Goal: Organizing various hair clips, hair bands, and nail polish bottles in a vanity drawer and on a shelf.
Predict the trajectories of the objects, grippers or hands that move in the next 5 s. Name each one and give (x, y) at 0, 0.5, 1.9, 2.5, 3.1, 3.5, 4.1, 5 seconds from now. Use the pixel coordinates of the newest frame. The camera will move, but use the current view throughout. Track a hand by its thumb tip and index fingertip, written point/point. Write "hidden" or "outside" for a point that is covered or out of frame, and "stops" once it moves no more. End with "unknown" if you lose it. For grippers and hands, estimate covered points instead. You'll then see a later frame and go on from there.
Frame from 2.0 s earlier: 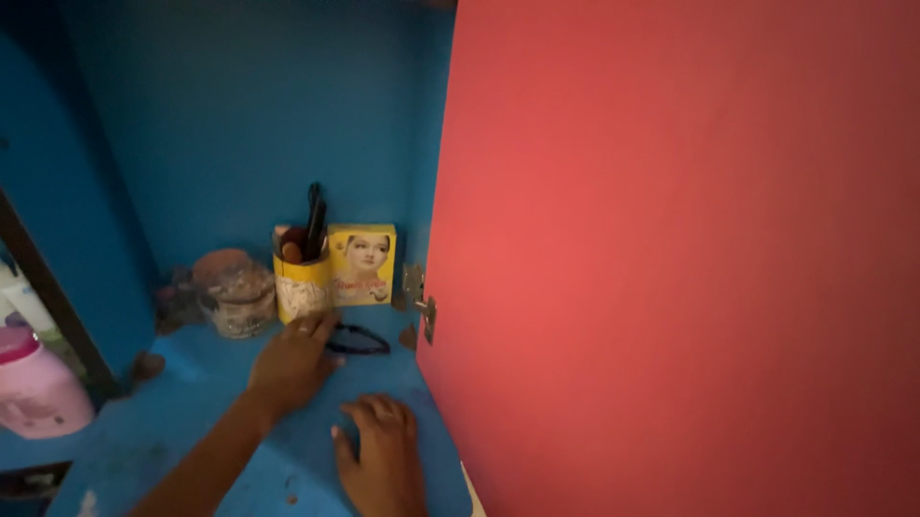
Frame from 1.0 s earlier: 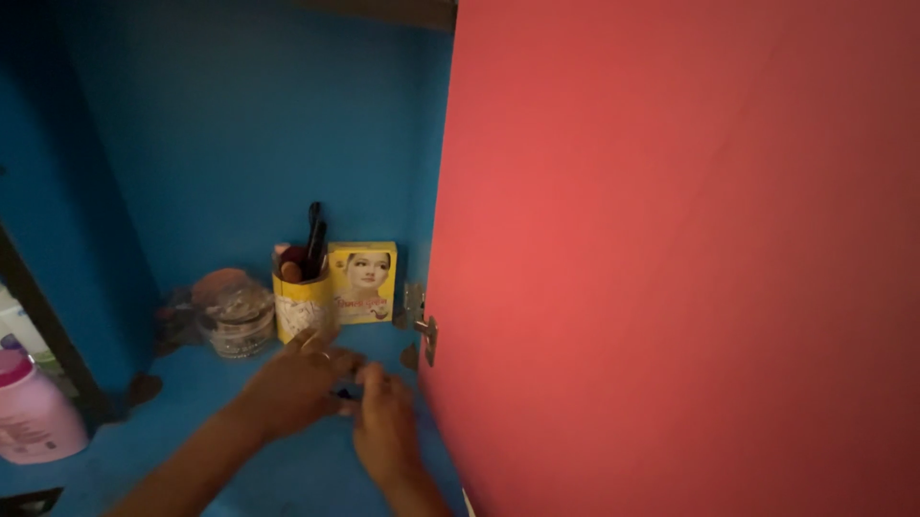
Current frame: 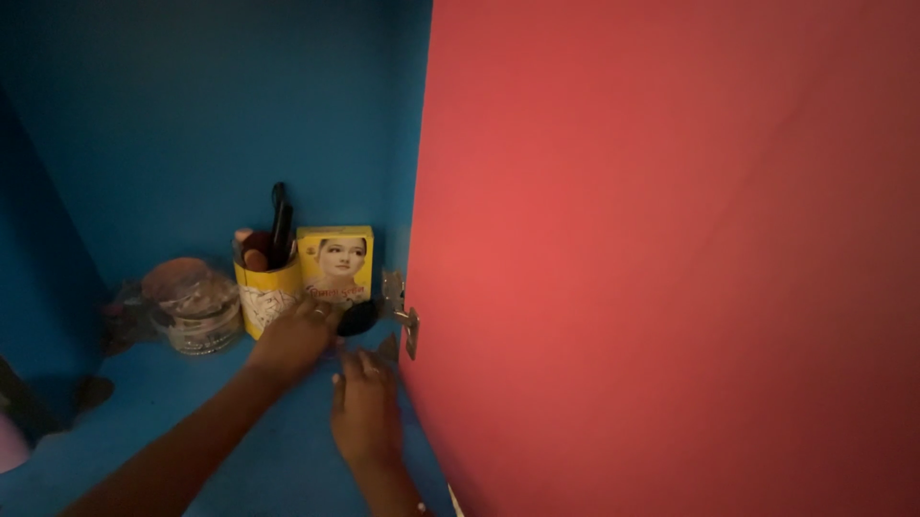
black sunglasses: (342, 323) (316, 345) stops
thin pink hair band: (339, 349) hidden (175, 515) outside outside outside outside outside
left hand: (338, 342)/(334, 315) (323, 375)/(342, 342) (187, 468)/(206, 445) outside/(95, 512) outside outside outside outside
right hand: (340, 375)/(349, 353) (349, 405)/(350, 370) (282, 413)/(291, 408) (226, 483)/(220, 482) (244, 483)/(233, 477) (247, 490)/(236, 480) outside outside

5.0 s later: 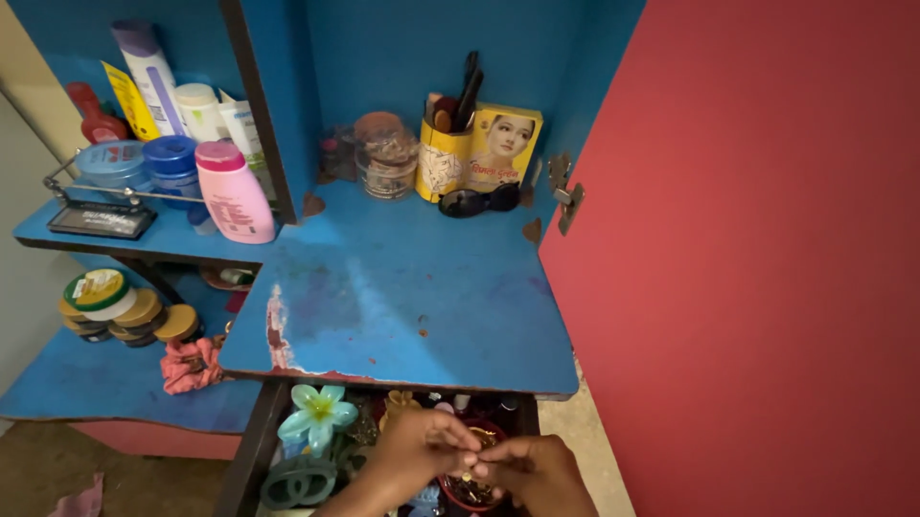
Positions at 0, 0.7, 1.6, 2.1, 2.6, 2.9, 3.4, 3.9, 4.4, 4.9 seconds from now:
thin pink hair band: (473, 455) (483, 431) (498, 493) (511, 489) (542, 505) (569, 397) (551, 352) (308, 362) (190, 259) (193, 249)
pink-fronted vanity drawer with hair clips: (388, 452) (388, 452) (385, 463) (405, 463) (399, 459) (406, 409) (260, 381) stops
left hand: (471, 458)/(473, 445) (461, 448)/(468, 432) outside/(327, 513) (309, 514)/(336, 449) (295, 515)/(316, 473) (333, 400)/(327, 326) (320, 378)/(329, 314) (312, 378)/(349, 363) (178, 264)/(180, 268) (193, 273)/(191, 268)
right hand: (479, 470)/(480, 465) (511, 429)/(495, 419) outside/(461, 512) outside outside (491, 408)/(505, 350) (490, 396)/(499, 342) (344, 339)/(372, 393) (240, 325)/(230, 309) (231, 335)/(224, 326)

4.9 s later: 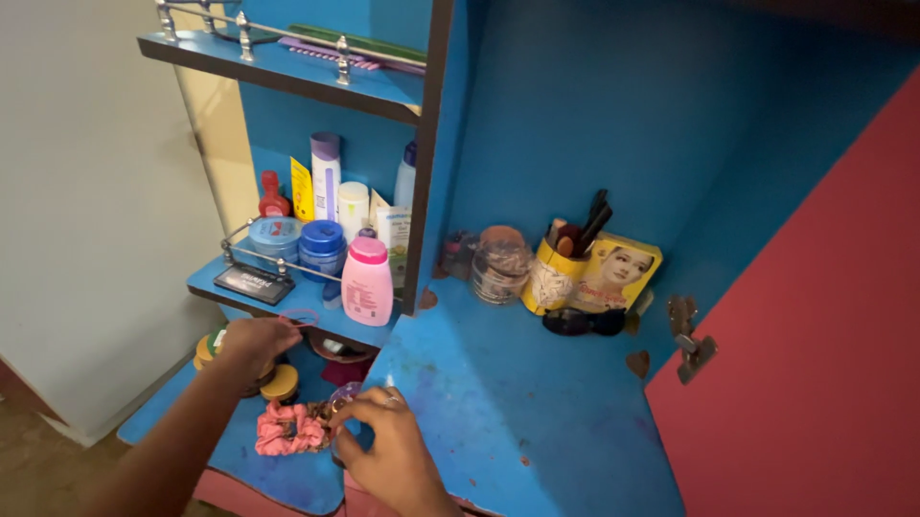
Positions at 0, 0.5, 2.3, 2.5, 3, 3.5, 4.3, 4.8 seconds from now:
thin pink hair band: (299, 317) hidden hidden hidden hidden (310, 361) hidden hidden
left hand: (293, 340)/(292, 334) (295, 338)/(298, 331) (304, 411)/(305, 407) (317, 411)/(316, 412) (319, 404)/(313, 409) (302, 362)/(297, 368) (275, 337)/(283, 337) (282, 339)/(290, 341)

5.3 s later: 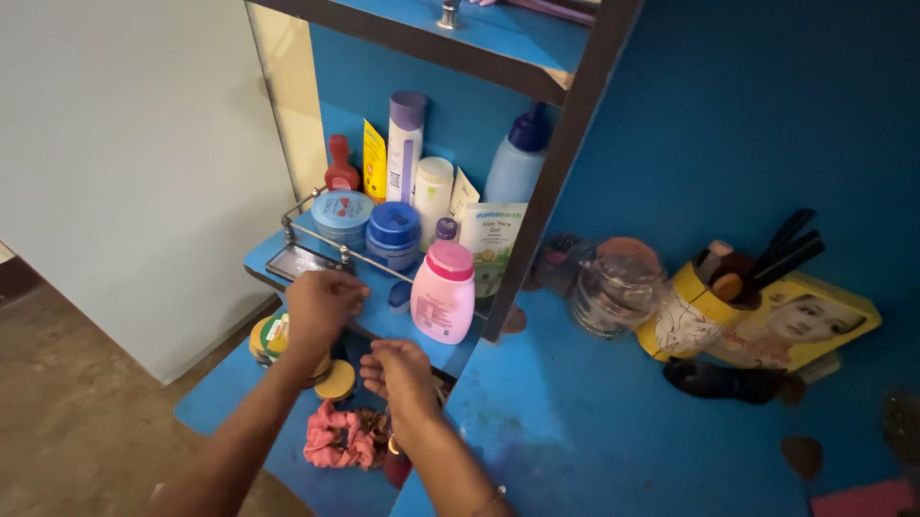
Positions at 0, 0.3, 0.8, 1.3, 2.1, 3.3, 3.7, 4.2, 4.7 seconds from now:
left hand: (366, 291)/(362, 288) (359, 286)/(357, 277) (373, 317)/(376, 306) (352, 317)/(371, 287) (370, 394)/(373, 392) (356, 288)/(361, 290) (363, 285)/(358, 285) (346, 280)/(355, 274) (310, 290)/(301, 262)
right hand: (380, 348)/(376, 345) (381, 350)/(375, 347) (386, 349)/(380, 351) (409, 327)/(402, 345) (423, 325)/(423, 328) (414, 326)/(421, 335) stops

